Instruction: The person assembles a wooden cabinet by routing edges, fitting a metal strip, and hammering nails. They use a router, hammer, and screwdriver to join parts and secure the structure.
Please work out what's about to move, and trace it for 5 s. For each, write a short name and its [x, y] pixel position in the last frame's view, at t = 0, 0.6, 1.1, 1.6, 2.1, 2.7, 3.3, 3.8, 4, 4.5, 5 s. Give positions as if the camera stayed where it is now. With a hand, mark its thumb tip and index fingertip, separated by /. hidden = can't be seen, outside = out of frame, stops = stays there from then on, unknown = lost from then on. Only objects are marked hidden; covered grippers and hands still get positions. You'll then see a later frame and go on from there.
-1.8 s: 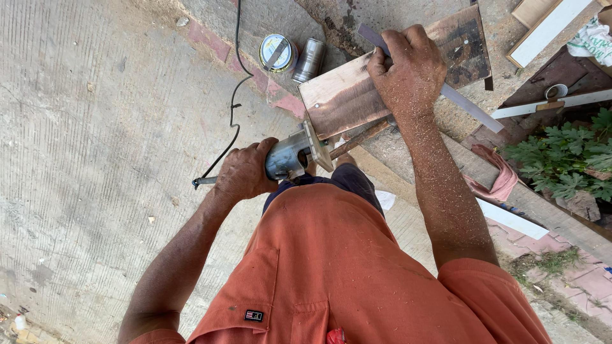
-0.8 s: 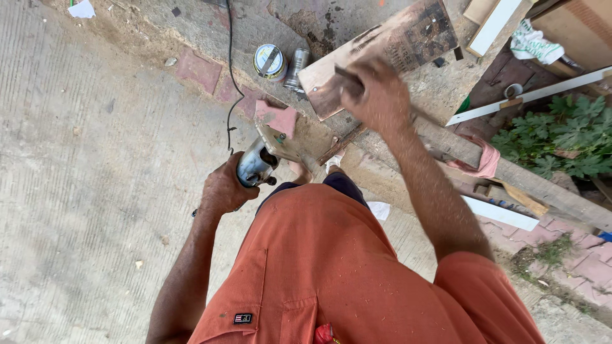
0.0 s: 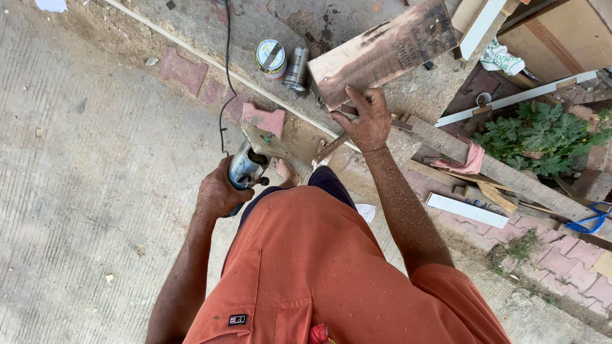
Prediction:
blue electric trim router: [246, 170] [244, 173] [218, 130] [233, 104] [194, 112] [196, 114] [202, 116] [194, 110] [194, 104] [213, 78] [218, 10]
wooden drawer with worn front: [382, 54] [382, 54] [382, 54] [382, 54] [387, 61] [386, 73] [390, 78] [390, 72] [369, 56] [374, 35] [362, 59]
long thin gray-brown strip: [375, 118] [375, 117] [408, 120] [407, 95] [418, 65] [446, 77] [457, 70] [458, 69] [439, 77] [429, 80] [409, 93]
left hand: [251, 194]/[232, 158] [248, 198]/[228, 162] [228, 156]/[202, 113] [248, 124]/[220, 87] [204, 130]/[183, 97] [203, 135]/[187, 101] [206, 137]/[196, 102] [197, 131]/[188, 95] [198, 126]/[185, 88] [215, 102]/[209, 58] [197, 27]/outside
right hand: [330, 119]/[349, 89] [334, 113]/[348, 85] [389, 110]/[394, 102] [387, 86]/[393, 79] [365, 62]/[379, 48] [364, 108]/[376, 92] [385, 82]/[461, 77] [393, 87]/[465, 46] [372, 88]/[419, 14] [358, 87]/[383, 13] [349, 73]/[378, 32]

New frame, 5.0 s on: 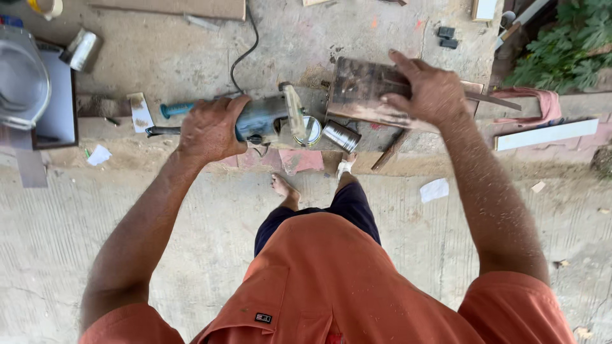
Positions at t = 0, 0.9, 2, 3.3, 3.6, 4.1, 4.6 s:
blue electric trim router: [251, 119] [260, 130] stops
wooden drawer with worn front: [402, 97] [400, 113] stops
long thin gray-brown strip: [454, 93] [442, 116] stops
left hand: [241, 142]/[244, 99] [248, 157]/[263, 107] [249, 155]/[264, 106] stops
right hand: [383, 102]/[393, 53] [374, 105]/[386, 79] stops

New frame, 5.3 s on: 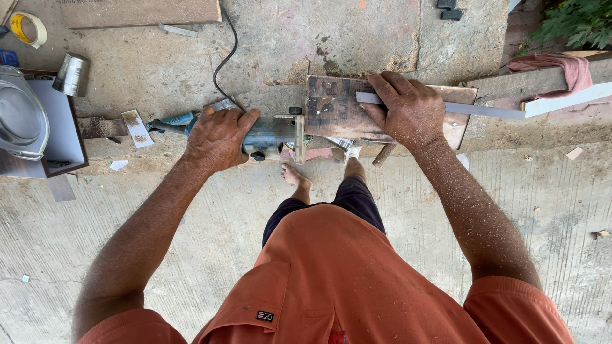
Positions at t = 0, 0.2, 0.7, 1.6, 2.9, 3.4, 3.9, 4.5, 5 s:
blue electric trim router: [251, 135] [250, 135] [252, 135] [249, 135] [239, 81] [237, 67] [235, 67] [239, 69] [241, 69]
left hand: [243, 159]/[255, 111] [243, 159]/[255, 111] [246, 161]/[257, 112] [246, 163]/[253, 113] [234, 113]/[236, 55] [230, 99]/[243, 39] [226, 97]/[242, 37] [231, 103]/[246, 42] [232, 100]/[248, 43]

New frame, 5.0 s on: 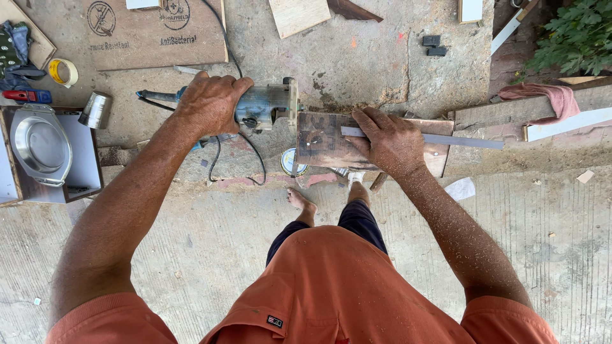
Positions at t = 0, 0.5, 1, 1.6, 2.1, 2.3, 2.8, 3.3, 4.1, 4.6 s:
blue electric trim router: [242, 105] [244, 104] [242, 114] [217, 152] [173, 153] [175, 161] [205, 181] [203, 150] [174, 109] [178, 108]
wooden drawer with worn front: [373, 143] [374, 143] [372, 142] [367, 132] stops
long thin gray-brown strip: [423, 138] [423, 138] [423, 136] [481, 155] [274, 188] [255, 184] [265, 224] [265, 175] [267, 214] [275, 221]
left hand: [233, 132]/[248, 82] [236, 133]/[249, 84] [243, 146]/[243, 99] [239, 157]/[214, 136] [171, 134]/[194, 128] [177, 145]/[200, 137] [209, 167]/[227, 157] [213, 134]/[222, 129] [189, 95]/[179, 95] [188, 87]/[186, 106]
right hand: [348, 137]/[357, 111] [351, 139]/[358, 112] [352, 137]/[359, 110] [405, 149]/[412, 119] [255, 187]/[258, 167] [237, 187]/[241, 158] [243, 199]/[251, 174] [248, 165]/[267, 145] [253, 198]/[261, 185] [263, 215]/[272, 203]

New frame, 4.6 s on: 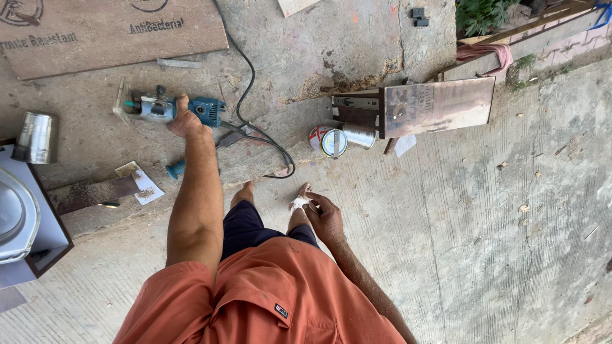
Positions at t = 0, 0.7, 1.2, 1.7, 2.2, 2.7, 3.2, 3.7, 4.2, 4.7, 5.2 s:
blue electric trim router: [174, 110] [167, 95] [167, 95] [167, 95] [167, 95] [167, 95] [168, 91] [201, 87] [266, 45] [258, 51] [258, 51]
long thin gray-brown strip: [316, 206] [300, 207] [292, 214] [226, 251] [176, 276] [165, 257] [151, 230] [149, 227] [140, 228] [144, 206] [177, 217]
left hand: [180, 83]/[168, 107] [244, 164]/[239, 154] [279, 257]/[282, 250] [229, 288]/[233, 280] [177, 307]/[181, 299] [186, 268]/[183, 256] [166, 252]/[169, 247] [163, 245]/[170, 240] [157, 245]/[162, 241] [156, 223]/[161, 219] [180, 236]/[185, 234]
right hand: [302, 204]/[306, 191] [286, 175]/[268, 174] [296, 184]/[264, 180] [217, 253]/[188, 226] [166, 272]/[155, 257] [140, 258]/[129, 244] [174, 116]/[169, 57] [201, 106]/[193, 54] [260, 62]/[279, 15] [184, 170]/[184, 151] [334, 180]/[339, 173]

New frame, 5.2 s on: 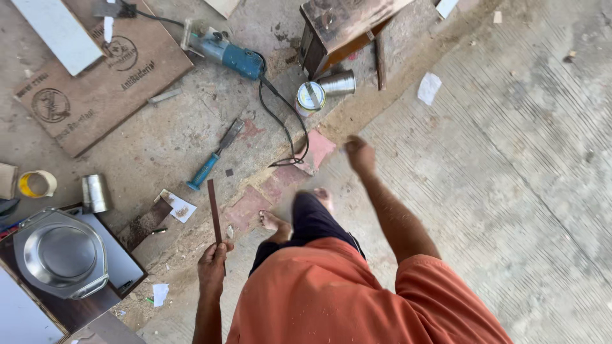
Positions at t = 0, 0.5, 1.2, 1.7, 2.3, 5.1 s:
long thin gray-brown strip: [216, 225] [275, 218] [303, 59] [251, 215] [159, 223] hidden
wooden-handled hammer: [381, 61] [377, 45] [404, 15] [354, 128] [103, 148] [128, 155]
left hand: [224, 240]/[230, 238] [285, 224]/[286, 224] [317, 96]/[314, 91] [268, 220]/[272, 216] [177, 235]/[184, 227] unknown
right hand: [343, 138]/[347, 131] [363, 83]/[375, 52] [384, 61]/[399, 36] [371, 157]/[363, 127] [146, 159]/[108, 138] unknown

